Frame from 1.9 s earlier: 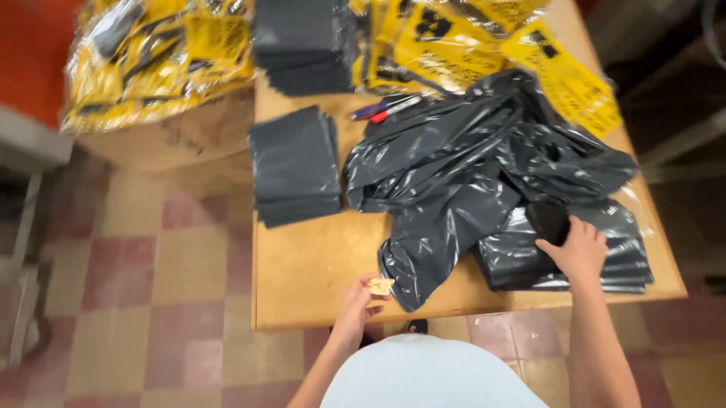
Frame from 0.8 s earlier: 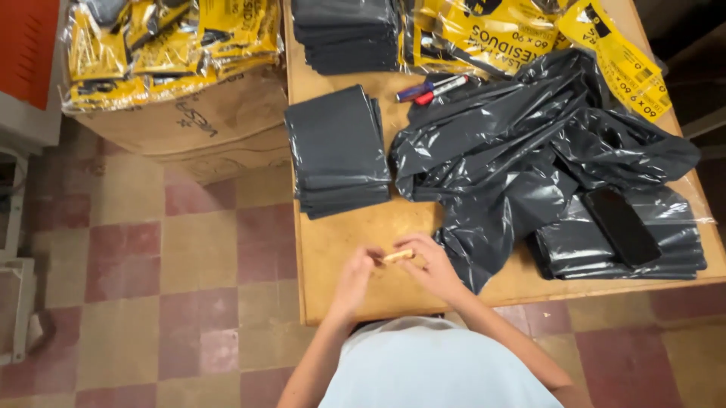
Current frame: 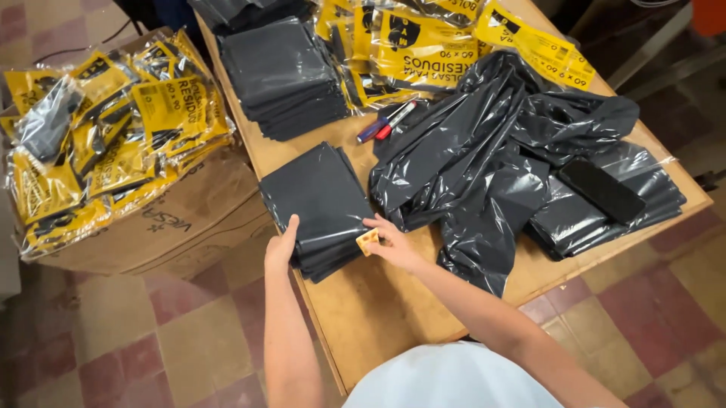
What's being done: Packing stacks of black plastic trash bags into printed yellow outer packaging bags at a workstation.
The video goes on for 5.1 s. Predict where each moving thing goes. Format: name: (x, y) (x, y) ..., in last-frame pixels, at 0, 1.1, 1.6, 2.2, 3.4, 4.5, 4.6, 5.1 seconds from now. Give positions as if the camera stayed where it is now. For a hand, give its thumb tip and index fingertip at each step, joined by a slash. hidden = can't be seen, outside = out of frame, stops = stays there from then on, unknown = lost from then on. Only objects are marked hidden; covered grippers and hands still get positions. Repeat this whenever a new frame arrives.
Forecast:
small square cracker: (368, 240) (389, 231) (407, 243) (408, 258) (409, 256) (539, 272) (561, 268) (646, 221)
stack of folded black trash bags: (319, 209) (324, 207) (297, 232) outside (270, 56) stops
large crumpled black trash bag: (454, 142) (454, 142) (454, 142) (454, 142) (454, 142) (571, 68) (622, 36) (700, 22)
left hand: (300, 215)/(284, 243) (325, 215)/(309, 227) (279, 237)/(272, 236) outside (296, 102)/(298, 103) (440, 109)/(438, 79) (471, 90)/(473, 57) (516, 111)/(499, 93)
right hand: (363, 248)/(365, 240) (385, 233)/(380, 229) (408, 243)/(393, 244) (408, 262)/(399, 260) (413, 257)/(402, 258) (545, 277)/(530, 281) (564, 271)/(547, 276) (643, 226)/(634, 224)

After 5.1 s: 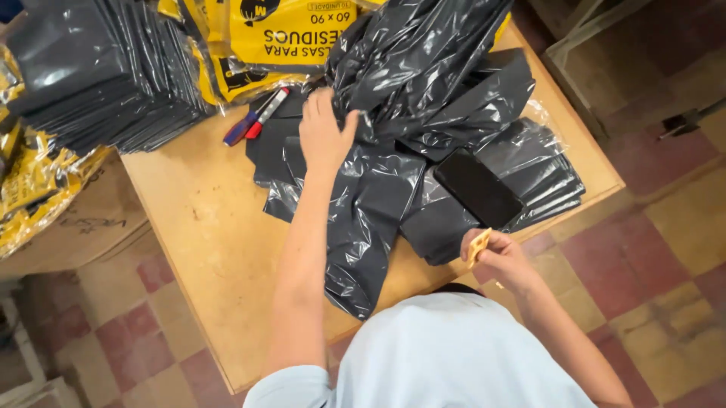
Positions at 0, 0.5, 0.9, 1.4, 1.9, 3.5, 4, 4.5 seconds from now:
small square cracker: (478, 246) (473, 231) (473, 233) (484, 246) (483, 244) hidden hidden hidden
large crumpled black trash bag: (414, 57) (455, 17) stops
loosely folded black trash bag: (361, 221) (356, 216) (349, 225) (343, 129) (393, 107) (380, 104) (419, 87) (386, 112)
left hand: (356, 110)/(332, 90) (348, 176)/(347, 149) (324, 191)/(317, 180) (254, 22)/outside (330, 116)/(335, 115) (444, 107)/(437, 96) (434, 67)/(432, 68) (371, 137)/(353, 140)
right hand: (470, 254)/(469, 247) (472, 238)/(469, 239) (472, 240)/(470, 240) (488, 252)/(482, 257) (485, 250)/(475, 252) unknown

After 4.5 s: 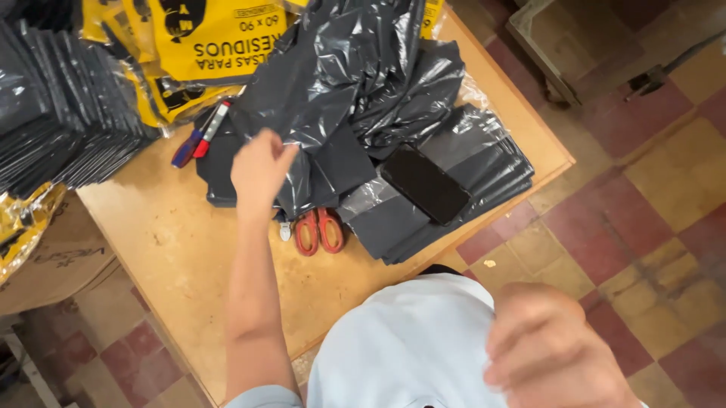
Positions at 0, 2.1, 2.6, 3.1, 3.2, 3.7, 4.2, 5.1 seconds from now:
loosely folded black trash bag: (306, 119) (335, 111) (347, 103) stops
black plastic trash bag: (223, 170) (223, 170) (223, 170) (223, 170) (223, 170) (238, 180) (217, 184) (242, 225)
left hand: (297, 145)/(281, 150) (309, 259)/(356, 242) unknown

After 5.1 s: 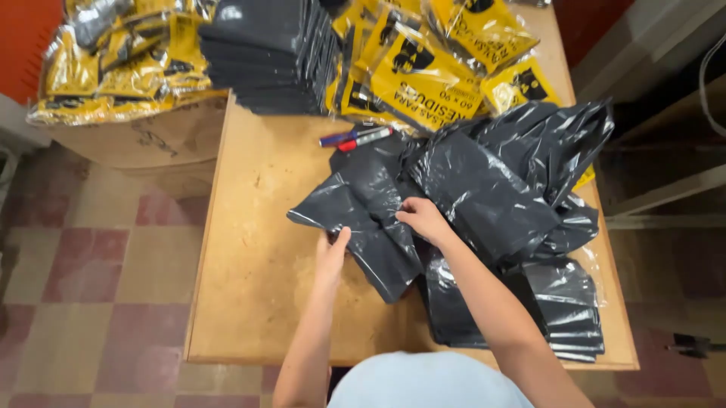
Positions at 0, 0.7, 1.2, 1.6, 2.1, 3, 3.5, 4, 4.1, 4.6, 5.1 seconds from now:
black plastic trash bag: (363, 224) (384, 200) (264, 260) (143, 248) (101, 337) (152, 393) outside (21, 402) outside outside outside
left hand: (351, 224)/(338, 219) (393, 222)/(383, 191) (217, 259)/(192, 239) (50, 295)/(50, 276) (191, 313)/(187, 298) (213, 407)/(195, 405) outside outside outside outside outside
right hand: (397, 215)/(401, 208) (375, 225)/(385, 224) (292, 306)/(295, 240) (289, 275)/(286, 271) (177, 326)/(176, 314) (201, 376)/(196, 361) (227, 392)/(224, 394) (231, 279)/(230, 273) (203, 277)/(204, 267) outside outside

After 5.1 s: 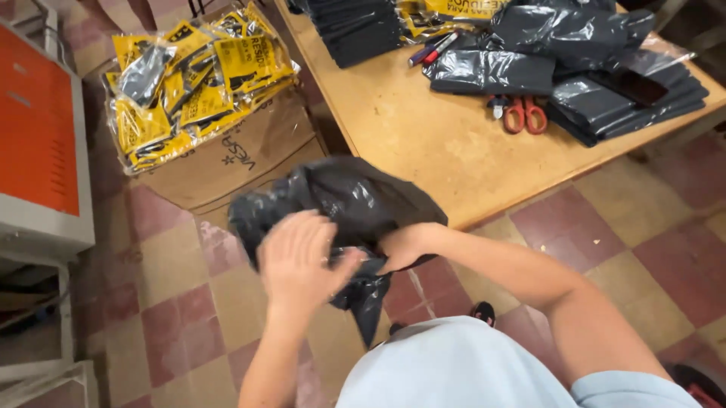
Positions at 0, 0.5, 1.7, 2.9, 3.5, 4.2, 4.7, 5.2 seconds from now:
black plastic trash bag: (340, 221) (340, 197) (336, 174) (421, 177) (443, 161) (444, 165) (440, 163) (421, 157)
left hand: (354, 242)/(323, 216) (295, 237)/(279, 238) (147, 205)/(194, 203) (382, 182)/(382, 182) (410, 186)/(398, 176) (426, 178)/(420, 166) (417, 175)/(407, 156) (394, 185)/(395, 150)
right hand: (371, 274)/(398, 265) (437, 203)/(441, 182) (468, 103)/(441, 95) (466, 178)/(470, 167) (489, 164)/(484, 157) (481, 173)/(470, 146) (478, 159)/(471, 142) (477, 163)/(453, 133)

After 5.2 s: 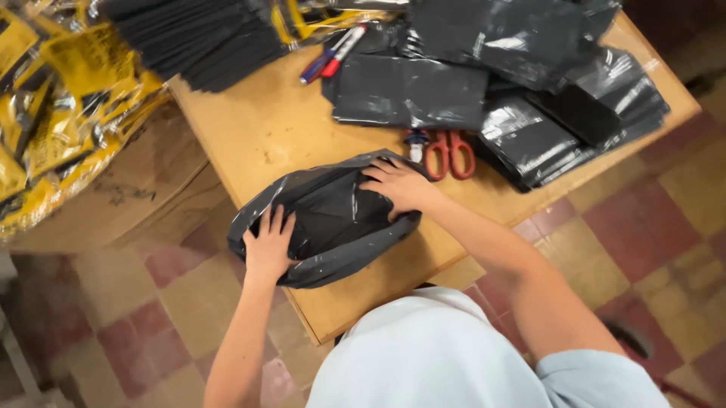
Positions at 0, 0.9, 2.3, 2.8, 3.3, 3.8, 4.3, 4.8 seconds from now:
black plastic trash bag: (329, 219) (342, 209) (359, 197) stops
yellow printed pack of trash bags: (79, 62) (79, 62) (79, 62) (79, 62) (83, 66) (93, 64) (92, 67) (72, 104)
left hand: (298, 263)/(294, 217) (292, 242)/(286, 209) (123, 348)/(128, 330) (83, 226)/(82, 214) (109, 125)/(81, 101) (103, 98)/(107, 94) (71, 90)/(78, 86) (72, 148)/(64, 144)
right hand: (395, 222)/(363, 186) (379, 233)/(379, 195) outside outside (187, 185)/(218, 208) (243, 157)/(258, 160) (128, 105)/(137, 114) (159, 115)/(178, 116)

